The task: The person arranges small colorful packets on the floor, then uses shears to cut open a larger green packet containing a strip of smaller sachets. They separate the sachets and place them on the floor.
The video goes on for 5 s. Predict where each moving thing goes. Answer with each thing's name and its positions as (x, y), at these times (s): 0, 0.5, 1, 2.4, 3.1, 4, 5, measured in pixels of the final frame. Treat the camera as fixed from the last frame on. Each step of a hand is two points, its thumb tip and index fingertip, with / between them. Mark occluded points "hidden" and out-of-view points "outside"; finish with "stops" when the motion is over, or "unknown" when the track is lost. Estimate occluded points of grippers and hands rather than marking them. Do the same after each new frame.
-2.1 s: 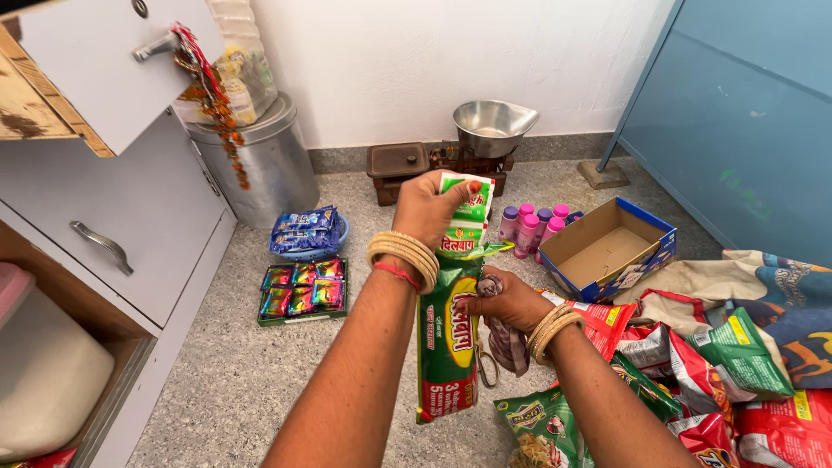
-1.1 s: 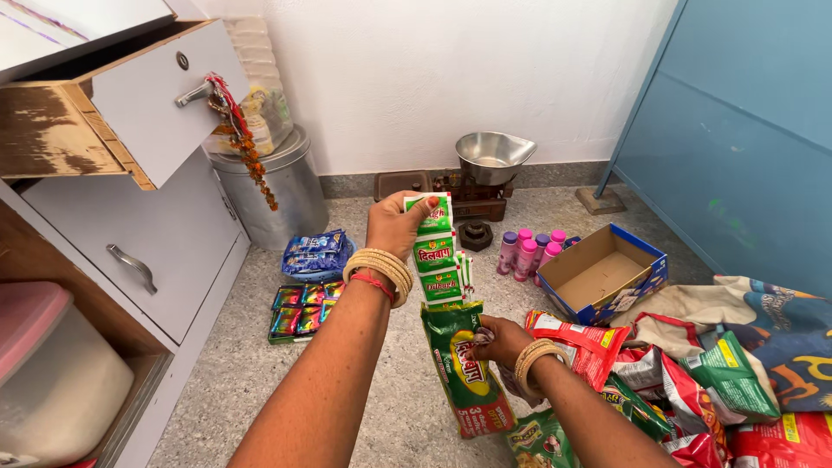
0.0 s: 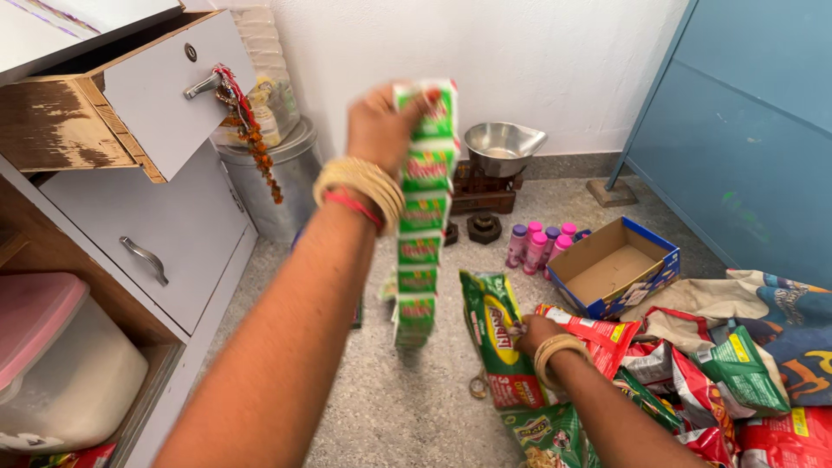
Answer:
large green and red packet: (501, 338) (495, 362) stops
long strip of green sachets: (420, 234) (445, 329) (454, 333) (464, 327) (472, 352) stops
purple and white cloth: (523, 333) (512, 284) (510, 284) (501, 297) (505, 317) (485, 323) (493, 329)
left hand: (429, 93)/(430, 101) (471, 225)/(472, 227) (478, 232)/(483, 233) (461, 239)/(465, 236) (457, 275)/(448, 269) (457, 268)/(446, 269) (467, 277)/(457, 271)
right hand: (518, 348)/(520, 332) (505, 231)/(498, 233) (495, 233)/(496, 230) (478, 250)/(481, 248) (465, 287)/(466, 284) (461, 283)/(463, 285) (470, 285)/(472, 285)

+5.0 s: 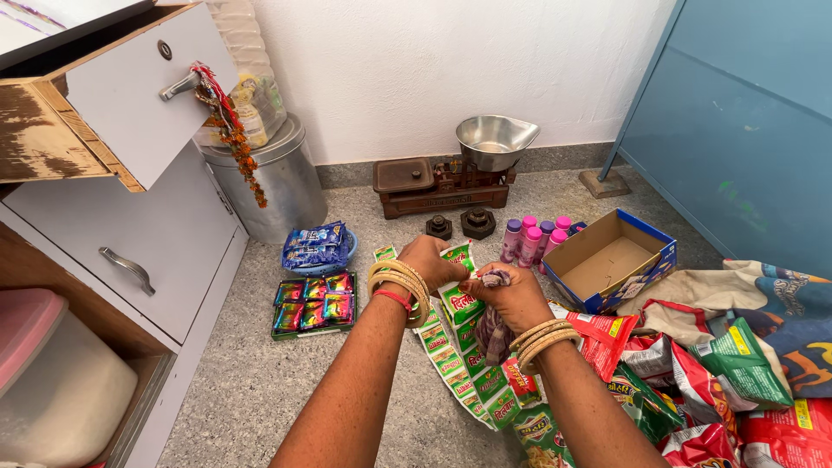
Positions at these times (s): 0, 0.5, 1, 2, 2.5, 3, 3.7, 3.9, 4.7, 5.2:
long strip of green sachets: (474, 358) (477, 353) (476, 354) (471, 356) (475, 362) (491, 355) (493, 346) (493, 344) (493, 337) (491, 344)
purple and white cloth: (493, 328) (489, 327) (494, 326) (490, 331) (491, 344) (516, 329) (535, 306) (535, 301) (539, 296) (534, 292)
single green sachet: hidden hidden hidden (459, 245) (447, 234) (481, 261) (499, 256) (500, 256) (516, 249) (520, 249)
left hand: (465, 276)/(454, 269) (466, 268)/(455, 266) (469, 266)/(460, 263) (467, 257)/(453, 255) (457, 246)/(452, 247) (485, 276)/(479, 267) (501, 267)/(495, 261) (504, 271)/(497, 262) (501, 259)/(494, 256) (489, 273)/(488, 270)
right hand: (468, 283)/(469, 283) (465, 283)/(472, 284) (463, 287)/(466, 285) (462, 288)/(465, 288) (463, 303)/(465, 303) (508, 282)/(505, 279) (538, 252)/(533, 246) (526, 252)/(521, 245) (531, 249)/(532, 247) (533, 253)/(535, 253)

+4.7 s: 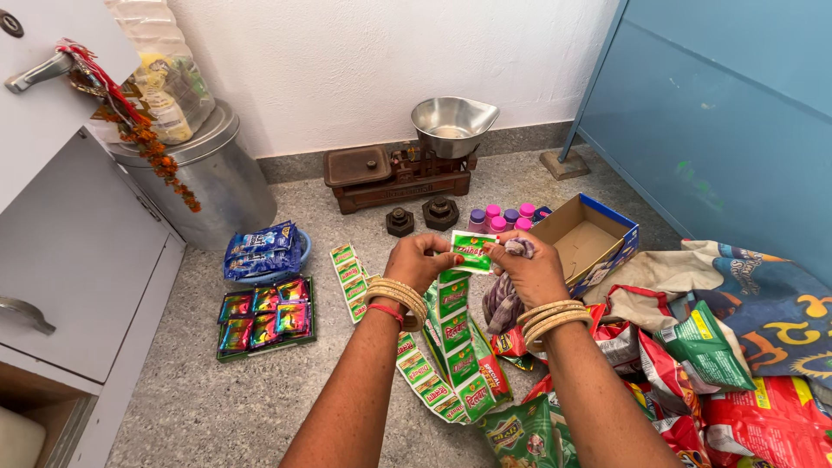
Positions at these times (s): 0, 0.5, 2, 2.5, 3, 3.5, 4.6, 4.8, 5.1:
long strip of green sachets: (456, 344) (456, 348) (469, 339) (465, 337) (457, 331) (462, 317) (391, 268) (422, 240) (457, 304)
purple and white cloth: (502, 296) (497, 288) (489, 271) (485, 283) (478, 302) (492, 262) (481, 361) (514, 329) (512, 312)
left hand: (461, 260)/(453, 257) (450, 272)/(449, 269) (459, 288)/(461, 271) (456, 286)/(458, 271) (451, 273)/(443, 245) (469, 264)/(468, 254) (349, 34)/(330, 11) (342, 23)/outside (411, 130)/(404, 105)
right hand: (491, 248)/(491, 244) (495, 247)/(496, 246) (485, 269)/(492, 265) (482, 272)/(494, 268) (472, 265)/(468, 269) (472, 217)/(472, 218) (431, 341)/(419, 327) (469, 302)/(465, 293) (535, 328)/(546, 304)

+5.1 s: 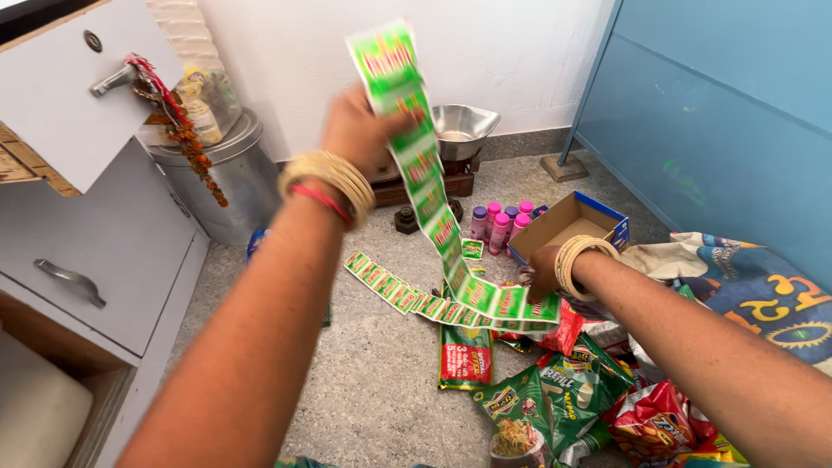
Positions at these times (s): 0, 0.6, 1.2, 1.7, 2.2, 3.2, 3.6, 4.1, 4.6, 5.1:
long strip of green sachets: (462, 276) (484, 314) (474, 317) (489, 319) (481, 317) (485, 317) (488, 319) (483, 323) (486, 318) (486, 315)
purple and white cloth: (512, 282) (503, 226) (497, 259) (519, 266) (505, 277) (522, 265) (516, 269) (524, 277) (521, 272) (516, 274)
left hand: (418, 109)/(413, 88) (468, 146)/(469, 138) (430, 128)/(422, 111) (451, 227)/(448, 221) (446, 240)/(442, 231) (461, 232)/(456, 234) stops
right hand: (536, 304)/(546, 283) (469, 163)/(463, 159) (448, 217)/(446, 209) (470, 248)/(468, 245) (459, 249)/(457, 244) (471, 241)/(469, 240) (472, 238)/(472, 237) (475, 251)/(472, 247) stops

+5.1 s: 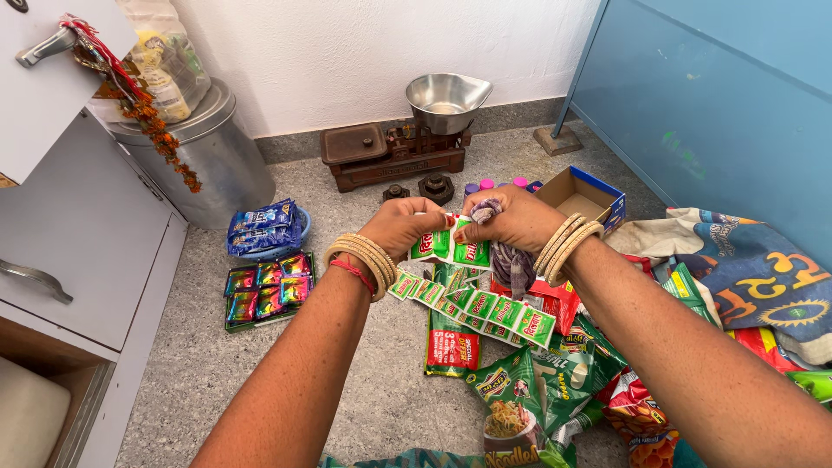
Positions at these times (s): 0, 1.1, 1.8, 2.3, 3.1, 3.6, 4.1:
purple and white cloth: (510, 260) (519, 269) (506, 268) (512, 272) (543, 288) (534, 293) (561, 300)
single green sachet: hidden (434, 233) (429, 229) (432, 228) (426, 259) (429, 347) (429, 347)
left hand: (448, 219)/(446, 220) (451, 233)/(444, 205) (444, 225)/(428, 199) (447, 226)/(432, 196) (438, 260)/(438, 245) (485, 261)/(477, 264) (479, 234)/(475, 237)
right hand: (460, 238)/(463, 233) (461, 252)/(460, 243) (454, 241)/(468, 235) (463, 247)/(465, 240) (494, 261)/(492, 257) (496, 268)/(499, 255) (513, 260)/(512, 254)

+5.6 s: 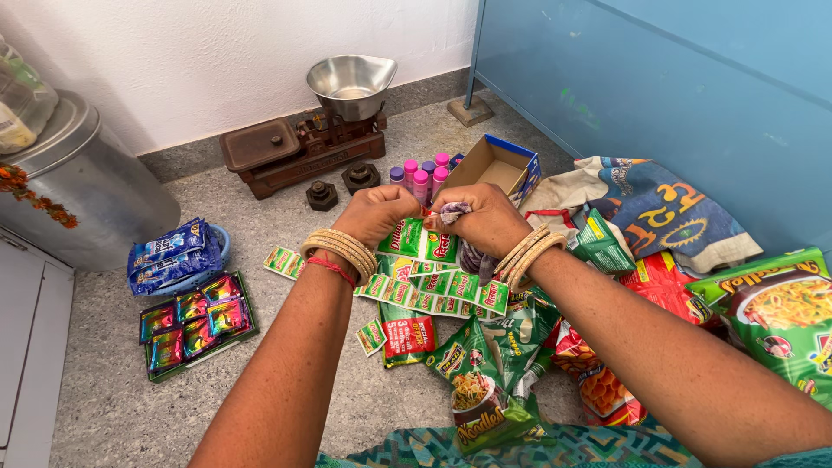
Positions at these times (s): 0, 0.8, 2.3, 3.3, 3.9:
long strip of green sachets: (435, 279) (432, 281) (425, 278) (417, 276) (415, 280)
left hand: (418, 209)/(415, 212) (421, 216)/(422, 222) (416, 207)/(414, 213) (412, 204)/(410, 207) (403, 220)/(400, 220)
right hand: (429, 226)/(437, 223) (440, 228)/(440, 228) (431, 222)/(432, 219) (425, 212)/(428, 210) (417, 235)/(421, 228)

